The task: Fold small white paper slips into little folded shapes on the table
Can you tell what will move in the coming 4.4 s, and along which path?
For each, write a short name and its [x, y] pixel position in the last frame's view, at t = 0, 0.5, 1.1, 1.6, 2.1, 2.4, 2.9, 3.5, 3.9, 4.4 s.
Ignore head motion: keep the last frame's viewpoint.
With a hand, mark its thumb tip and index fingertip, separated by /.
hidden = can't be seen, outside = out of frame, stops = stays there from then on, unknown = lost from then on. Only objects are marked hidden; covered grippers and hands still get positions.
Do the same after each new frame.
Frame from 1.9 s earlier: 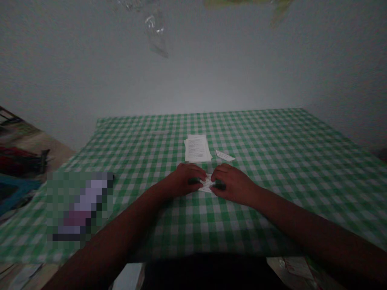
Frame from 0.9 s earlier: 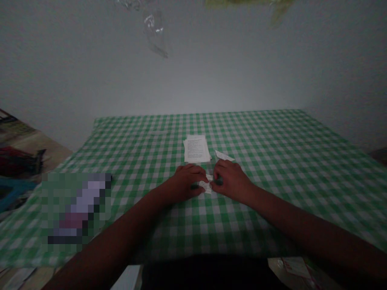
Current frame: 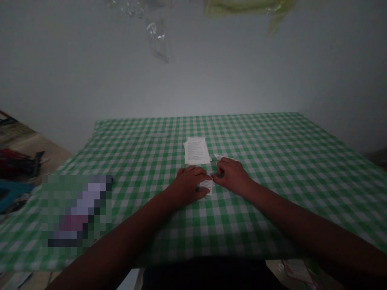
right hand: [214, 175]/[221, 176] [214, 184]/[215, 186] [212, 194]/[214, 197] [214, 188]/[214, 183] [219, 179]/[220, 169] [214, 196]/[214, 182] [214, 194]/[214, 180] [216, 189]/[218, 178] [213, 196]/[213, 185] [215, 192]/[217, 183]

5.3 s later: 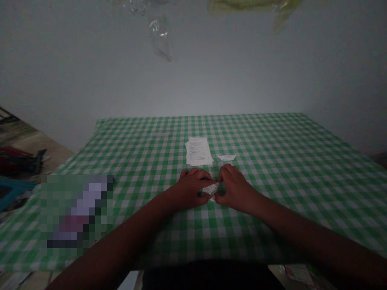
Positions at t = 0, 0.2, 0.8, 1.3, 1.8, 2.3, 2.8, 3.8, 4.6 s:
left hand: [208, 197]/[217, 186] [207, 197]/[218, 185] [208, 198]/[217, 185] [208, 198]/[218, 185] [207, 198]/[217, 185] [207, 197]/[218, 185] [208, 197]/[216, 186] [207, 197]/[213, 180] [205, 193]/[207, 181]
right hand: [218, 193]/[219, 184] [220, 182]/[224, 174] [221, 183]/[224, 177] [220, 183]/[225, 176] [220, 182]/[224, 176] [219, 184]/[223, 177] [216, 198]/[219, 188] [222, 180]/[222, 174] [215, 187]/[210, 175]

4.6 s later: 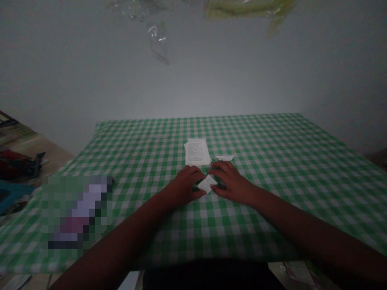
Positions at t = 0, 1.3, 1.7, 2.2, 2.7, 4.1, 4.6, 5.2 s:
small white paper slip being folded: [207, 184] [207, 187] [209, 186] [208, 188] [209, 194] [206, 183] [205, 184] [205, 181]
left hand: [204, 192]/[206, 181] [196, 187]/[200, 187] [204, 195]/[206, 195] [205, 203]/[206, 198] [193, 196]/[209, 199] [202, 194]/[207, 193] [200, 200]/[205, 199] [199, 197]/[206, 194]
right hand: [214, 187]/[209, 175] [220, 187]/[212, 186] [220, 189]/[213, 190] [219, 189]/[212, 190] [217, 188]/[208, 185] [213, 187]/[209, 188] [212, 187]/[209, 188] [215, 194]/[207, 184]

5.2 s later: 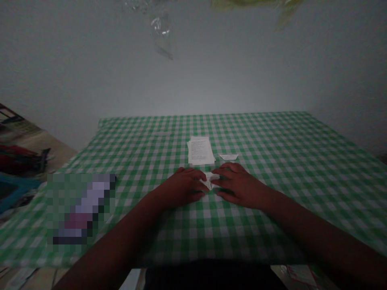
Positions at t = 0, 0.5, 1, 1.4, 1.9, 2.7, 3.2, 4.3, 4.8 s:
left hand: [202, 196]/[209, 194] [202, 198]/[209, 193] [201, 198]/[209, 193] [200, 191]/[211, 188] [197, 192]/[211, 190] [193, 193]/[208, 191] [195, 193]/[210, 190] [195, 195]/[210, 188] [198, 196]/[209, 190]
right hand: [219, 195]/[211, 183] [216, 196]/[209, 180] [216, 194]/[209, 180] [215, 194]/[209, 180] [216, 195]/[208, 179] [216, 201]/[207, 186] stops

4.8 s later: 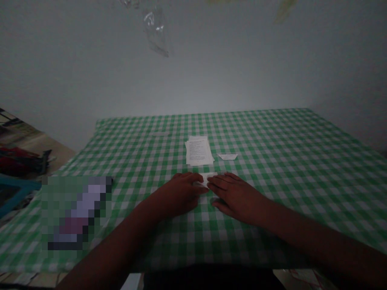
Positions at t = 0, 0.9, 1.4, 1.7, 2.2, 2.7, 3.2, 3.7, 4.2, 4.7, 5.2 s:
left hand: [196, 198]/[208, 192] [195, 198]/[208, 192] [196, 199]/[206, 193] [195, 200]/[208, 192] [196, 200]/[209, 192] [196, 199]/[209, 193] [200, 203]/[215, 196] [199, 205]/[215, 196] [199, 204]/[216, 196] [199, 206]/[215, 196] [198, 196]/[211, 189]
right hand: [214, 204]/[206, 187] [214, 203]/[206, 187] [215, 203]/[205, 187] [215, 203]/[206, 186] [215, 204]/[204, 188] [221, 183]/[219, 181] [218, 182]/[219, 175] [220, 176]/[226, 171] [221, 174]/[226, 169] [221, 175]/[226, 171] [216, 189]/[220, 182]

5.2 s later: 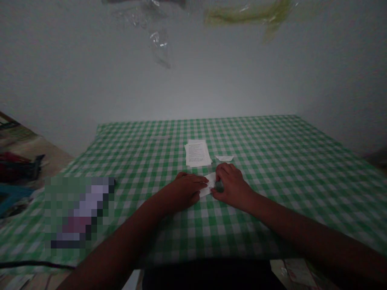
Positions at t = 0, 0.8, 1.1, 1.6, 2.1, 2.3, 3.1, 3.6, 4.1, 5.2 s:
left hand: [197, 194]/[210, 188] [197, 194]/[209, 188] [197, 194]/[209, 188] [197, 196]/[211, 187] [196, 197]/[212, 187] [197, 199]/[212, 190] [198, 205]/[213, 195] [198, 205]/[213, 195] [200, 201]/[211, 195] [198, 196]/[205, 185]
right hand: [214, 189]/[218, 181] [218, 178]/[222, 174] [220, 175]/[223, 172] [215, 187]/[219, 181] [215, 185]/[220, 179] [218, 179]/[223, 175] [216, 182]/[220, 178] [215, 184]/[219, 180] [222, 172]/[223, 172] [221, 198]/[209, 191]

